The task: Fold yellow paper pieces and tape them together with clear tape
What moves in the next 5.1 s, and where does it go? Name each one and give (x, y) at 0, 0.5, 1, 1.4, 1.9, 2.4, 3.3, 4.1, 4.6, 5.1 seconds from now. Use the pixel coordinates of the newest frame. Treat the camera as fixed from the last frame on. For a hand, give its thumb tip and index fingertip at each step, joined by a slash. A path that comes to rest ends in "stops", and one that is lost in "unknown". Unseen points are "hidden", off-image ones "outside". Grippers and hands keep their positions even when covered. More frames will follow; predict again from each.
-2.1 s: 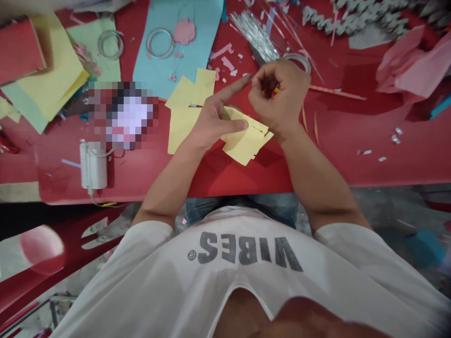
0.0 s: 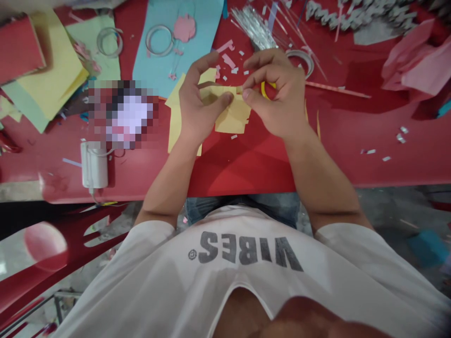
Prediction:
right hand: (250, 89)/(245, 94) (247, 94)/(239, 86) (246, 91)/(239, 93) (241, 91)/(237, 93) (234, 94)/(236, 96) (233, 99)/(239, 99) (239, 92)/(241, 99) (240, 98)/(242, 100) (239, 100)/(240, 99) (243, 102)/(245, 91)

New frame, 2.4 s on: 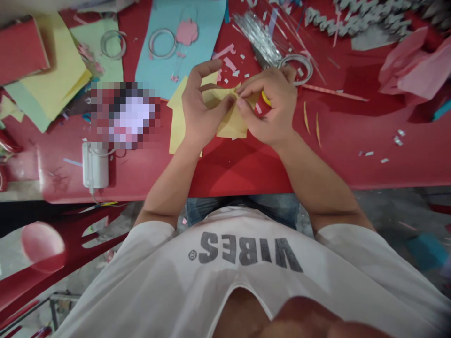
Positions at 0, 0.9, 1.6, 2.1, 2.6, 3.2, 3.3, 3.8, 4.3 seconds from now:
left hand: (229, 97)/(224, 67) (239, 104)/(225, 66) (236, 103)/(231, 70) (238, 105)/(227, 76) (235, 105)/(225, 77) (236, 99)/(230, 70) (236, 99)/(231, 70) (235, 93)/(232, 84) (240, 94)/(234, 86)
right hand: (235, 101)/(240, 102) (241, 95)/(243, 101) (242, 100)/(244, 102) (241, 102)/(241, 101) (245, 104)/(246, 93) (245, 98)/(249, 100) (246, 97)/(249, 100) (250, 95)/(246, 98) (250, 93)/(247, 97)

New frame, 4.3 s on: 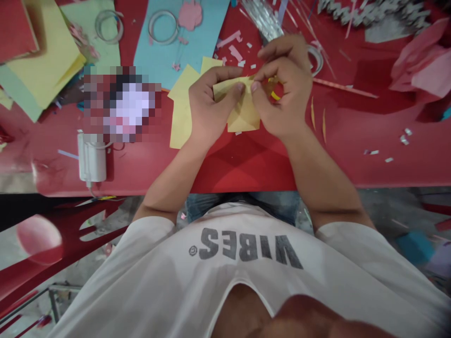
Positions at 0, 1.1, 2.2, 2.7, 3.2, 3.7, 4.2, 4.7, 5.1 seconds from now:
yellow paper piece with slit edges: (241, 105) (245, 104) (242, 85) (244, 73) (240, 69) (241, 72) (241, 69) (242, 69) (245, 66)
left hand: (249, 84)/(242, 75) (247, 87)/(248, 76) (228, 72)/(230, 74) (226, 67)/(227, 75) (219, 64)/(220, 73) (226, 66)/(224, 71) (222, 68)/(220, 76) (223, 67)/(220, 72) (233, 73)/(223, 65)
right hand: (260, 83)/(256, 88) (261, 79)/(253, 84) (249, 88)/(278, 29) (255, 87)/(271, 39) (262, 77)/(276, 36) (259, 76)/(272, 41) (259, 68)/(273, 40) (261, 68)/(274, 41) (265, 63)/(280, 38)

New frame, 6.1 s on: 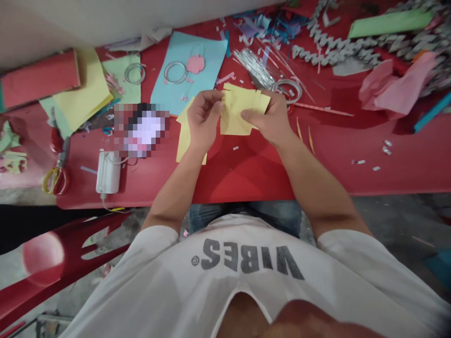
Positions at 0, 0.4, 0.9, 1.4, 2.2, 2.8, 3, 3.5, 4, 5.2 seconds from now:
yellow paper piece with slit edges: (242, 110) (242, 109) (242, 107) (241, 107) (240, 118) (242, 128) (240, 129) (242, 124) (243, 126) (246, 131)
left hand: (220, 103)/(221, 97) (219, 100)/(220, 104) (229, 107)/(218, 91) (229, 103)/(227, 110) (230, 108)/(225, 118) (237, 117)/(231, 122) (238, 114)/(231, 120) (240, 115)/(229, 121) (239, 113)/(235, 115) (242, 126)/(238, 116)
right hand: (238, 112)/(244, 106) (239, 111)/(241, 103) (240, 109)/(242, 100) (239, 107)/(241, 99) (243, 106)/(250, 91) (235, 119)/(247, 118) (236, 120)/(243, 119) (237, 111)/(245, 104) (236, 112)/(250, 118) (239, 117)/(246, 101)

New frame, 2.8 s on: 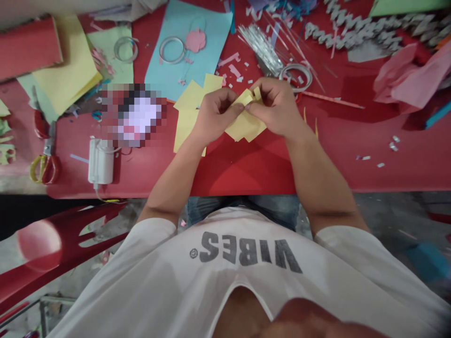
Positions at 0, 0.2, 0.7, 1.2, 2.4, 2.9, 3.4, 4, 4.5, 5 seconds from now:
yellow paper piece with slit edges: (246, 117) (244, 118) (246, 112) (247, 114) (250, 121) (250, 117) (241, 87) stops
left hand: (241, 104)/(234, 109) (242, 101)/(235, 108) (245, 102)/(232, 108) (244, 99)/(239, 102) (246, 115)/(242, 103) (246, 109)/(240, 99) (232, 85)/(220, 82) (231, 90)/(224, 82) (233, 91)/(226, 83) unknown
right hand: (239, 106)/(252, 105) (241, 107)/(248, 107) (243, 96)/(251, 89) (240, 97)/(255, 106) (244, 103)/(253, 85) (250, 94)/(254, 83) (245, 99)/(247, 88) (242, 96)/(244, 88) stops

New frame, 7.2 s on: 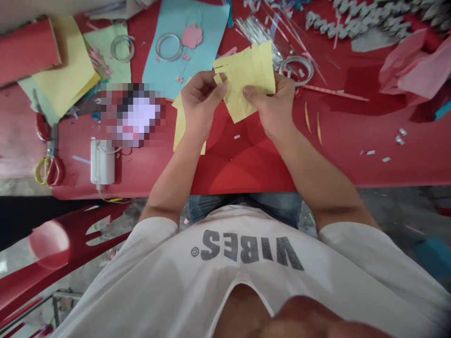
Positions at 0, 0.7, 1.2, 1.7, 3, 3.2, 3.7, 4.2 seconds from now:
left hand: (225, 82)/(223, 80) (221, 77)/(222, 83) (226, 79)/(218, 76) (221, 78)/(212, 72) (234, 91)/(222, 78) (235, 94)/(226, 78) (234, 92)/(224, 79) (233, 87)/(223, 81)
right hand: (247, 90)/(244, 83) (245, 92)/(246, 89) (243, 91)/(245, 93) (243, 88)/(245, 87) (247, 86)/(247, 82) (246, 88)/(246, 82) (245, 87)/(246, 83) (243, 90)/(244, 85)

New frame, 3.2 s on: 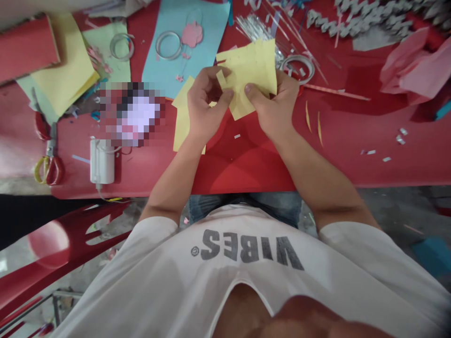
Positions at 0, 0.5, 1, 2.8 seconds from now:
yellow paper piece with slit edges: (247, 77) (247, 77) (245, 79) (247, 105)
left hand: (236, 93)/(227, 76) (235, 91)/(224, 78) (234, 86)/(223, 80) (241, 104)/(240, 101)
right hand: (247, 87)/(247, 81) (246, 86)/(247, 82) (244, 89)/(245, 84) (248, 111)/(264, 107)

